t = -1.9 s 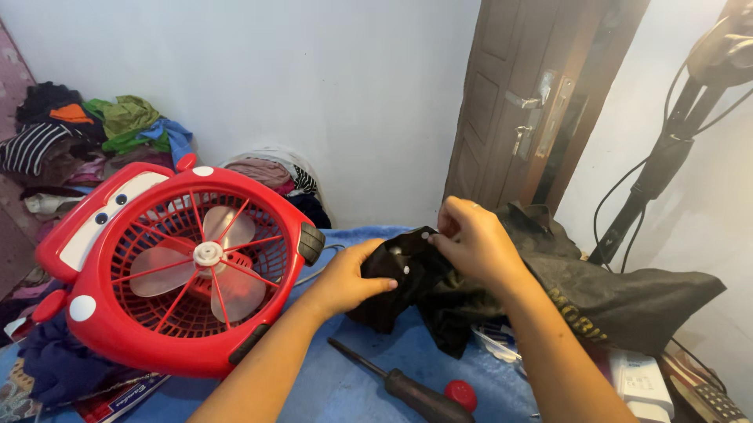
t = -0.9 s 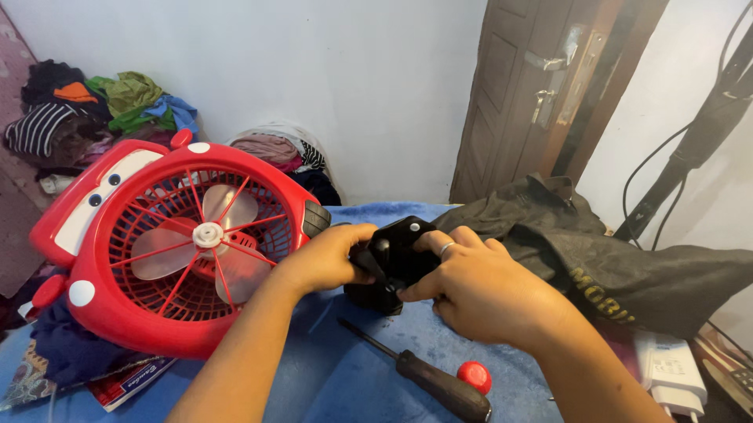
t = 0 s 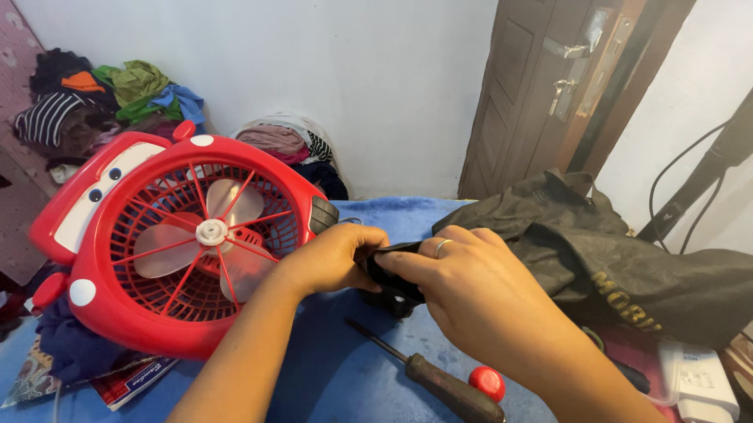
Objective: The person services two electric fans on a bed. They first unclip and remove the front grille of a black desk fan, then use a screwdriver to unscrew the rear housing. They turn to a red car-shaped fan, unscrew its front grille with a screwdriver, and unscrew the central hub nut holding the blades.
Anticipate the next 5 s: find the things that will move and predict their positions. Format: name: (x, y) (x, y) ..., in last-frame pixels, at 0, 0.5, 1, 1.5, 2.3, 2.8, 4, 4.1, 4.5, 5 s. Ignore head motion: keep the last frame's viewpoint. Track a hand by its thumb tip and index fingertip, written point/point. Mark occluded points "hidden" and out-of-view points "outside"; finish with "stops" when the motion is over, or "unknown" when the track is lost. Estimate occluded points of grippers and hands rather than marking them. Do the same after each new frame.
black snap-button tool pouch: (395, 282) (400, 277) (395, 272) (393, 274) (406, 303) (402, 307) (397, 311) (397, 311) (393, 305) (404, 298)
left hand: (376, 292)/(380, 268) (377, 290)/(379, 271) (375, 294)/(390, 274) (388, 314)/(390, 265) (379, 335)/(384, 287) (370, 340)/(381, 284) (362, 321)/(374, 285) stops
right hand: (431, 289)/(389, 263) (435, 286)/(427, 281) (417, 281)/(391, 269) (402, 300)/(394, 258) (444, 300)/(412, 287) (430, 334)/(401, 294) (448, 331)/(398, 305) (460, 325)/(403, 303) (386, 343)/(399, 314) (432, 320)/(438, 301)

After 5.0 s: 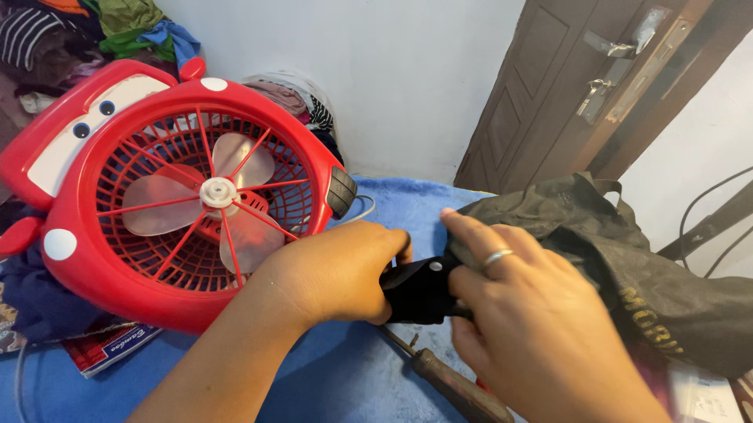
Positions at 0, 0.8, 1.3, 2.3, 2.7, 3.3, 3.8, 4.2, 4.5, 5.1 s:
black snap-button tool pouch: (419, 291) (430, 246) (497, 254) (487, 245) stops
black screwdriver with reversible silver shaft: hidden (603, 221) (660, 164) (429, 213) (391, 223) (449, 244) (413, 285) (412, 277) (402, 272) (404, 284)
red car-shaped fan: (192, 197) (192, 197) (192, 197) (192, 197) (215, 197) (297, 195) (290, 199) (284, 195) stops
left hand: (380, 315)/(396, 274) (427, 221)/(413, 200) (527, 199)/(481, 193) (299, 185)/(292, 169) (68, 115)/outside (290, 110)/(233, 44) (280, 112)/(218, 34) (258, 102)/(182, 32) (257, 110)/(183, 40) (257, 111)/(186, 43)
right hand: (460, 323)/(468, 304) (699, 230)/(690, 199) outside (463, 223)/(447, 196) (410, 248)/(397, 203) (479, 280)/(453, 227) (453, 325)/(423, 278) (444, 317)/(425, 269) (433, 311)/(416, 265) (428, 319)/(408, 264)

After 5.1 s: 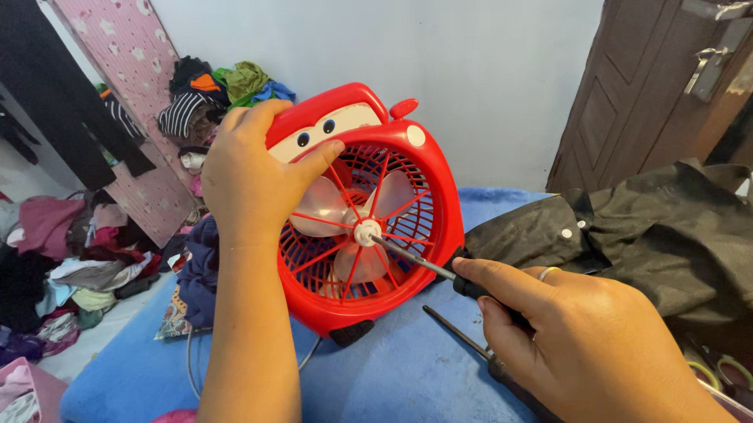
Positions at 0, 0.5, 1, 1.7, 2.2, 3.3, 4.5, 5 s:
black screwdriver with reversible silver shaft: (465, 280) (466, 281) (470, 287) (438, 279) (472, 275) (525, 230) (528, 229) (497, 227)
red car-shaped fan: (360, 214) (362, 213) (373, 215) (378, 216) (372, 219) (349, 220) stops
left hand: (337, 149)/(288, 110) (336, 150)/(292, 112) (355, 154)/(306, 108) (372, 154)/(325, 107) (373, 145)/(331, 90) (383, 120)/(416, 127) (507, 227)/(528, 154) (420, 132)/(451, 123)
right hand: (489, 311)/(468, 262) (491, 310)/(473, 266) (491, 317)/(479, 272) (453, 313)/(444, 275) (483, 278)/(455, 259) (533, 231)/(502, 199) (538, 244)/(515, 204) (505, 241)/(490, 210)

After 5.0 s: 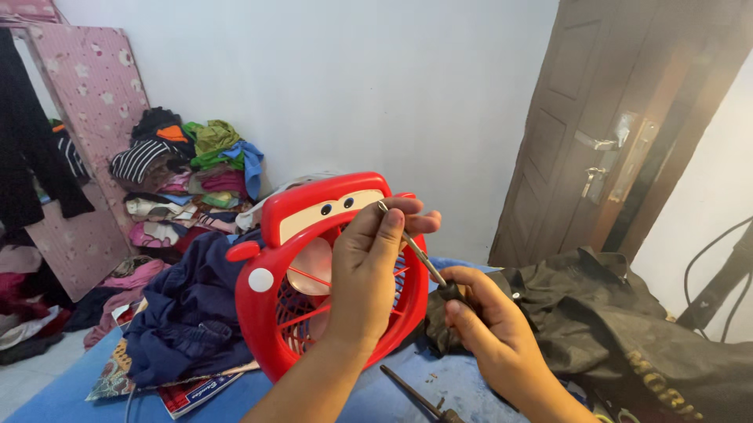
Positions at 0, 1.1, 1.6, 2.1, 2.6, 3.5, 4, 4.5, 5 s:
black screwdriver with reversible silver shaft: (448, 291) (466, 286) (472, 297) (404, 320) (404, 325) (390, 310) (387, 301) (395, 280) (399, 305)
red car-shaped fan: (327, 276) (327, 276) (327, 276) (331, 270) (347, 271) (351, 277) (341, 266) (348, 257) (340, 266)
left hand: (395, 212)/(418, 208) (446, 247)/(463, 247) (384, 223)/(345, 167) (294, 201)/(267, 182) (325, 206)/(297, 184) (339, 210)/(309, 189) (360, 246)/(344, 205) (373, 277)/(367, 263) (371, 307)/(364, 286)
right hand: (454, 305)/(442, 278) (467, 303)/(460, 271) (474, 292)/(449, 271) (409, 340)/(391, 309) (414, 345)/(398, 312) (414, 346)/(394, 312) (425, 337)/(395, 302) (407, 300)/(396, 283) (405, 315)/(398, 310)

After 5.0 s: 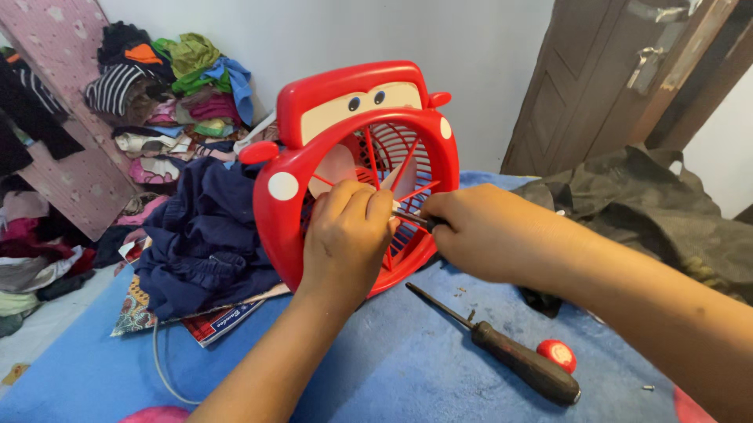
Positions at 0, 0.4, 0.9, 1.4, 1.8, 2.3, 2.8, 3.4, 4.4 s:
black screwdriver with reversible silver shaft: (428, 221) (402, 227) (441, 251) (404, 229) (416, 235) (486, 214) (489, 223) (430, 213) (426, 237)
red car-shaped fan: (358, 182) (354, 186) (359, 190) (358, 188) (357, 188) (353, 189) (349, 186) (323, 182) (335, 180)
left hand: (396, 225)/(388, 204) (392, 230)/(385, 212) (395, 236)/(389, 216) (393, 238)/(389, 218) (392, 238)/(389, 216) (391, 234)/(382, 217) (384, 234)/(372, 207) (363, 220)/(346, 200) (373, 228)/(362, 204)
right hand: (436, 231)/(426, 227) (439, 258)/(430, 228) (436, 241)/(425, 246) (442, 255)/(439, 247) (431, 246)/(436, 234) (509, 204)/(443, 169) (463, 224)/(430, 205) (398, 215)/(409, 198) (412, 247)/(405, 230)

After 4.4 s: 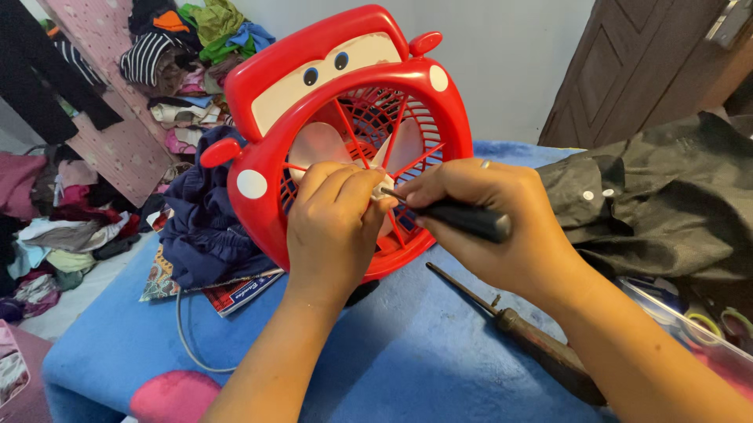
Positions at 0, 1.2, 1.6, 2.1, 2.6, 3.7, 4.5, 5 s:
black screwdriver with reversible silver shaft: (449, 214) (462, 205) (475, 197) (454, 207) (447, 207) (459, 198) (455, 196) (455, 204)
right hand: (433, 224)/(425, 206) (446, 221)/(436, 213) (457, 206)/(437, 198) (471, 227)/(453, 207) (452, 232)/(468, 207) (477, 211)/(460, 152) (471, 198)/(474, 149) (467, 224)/(449, 198)

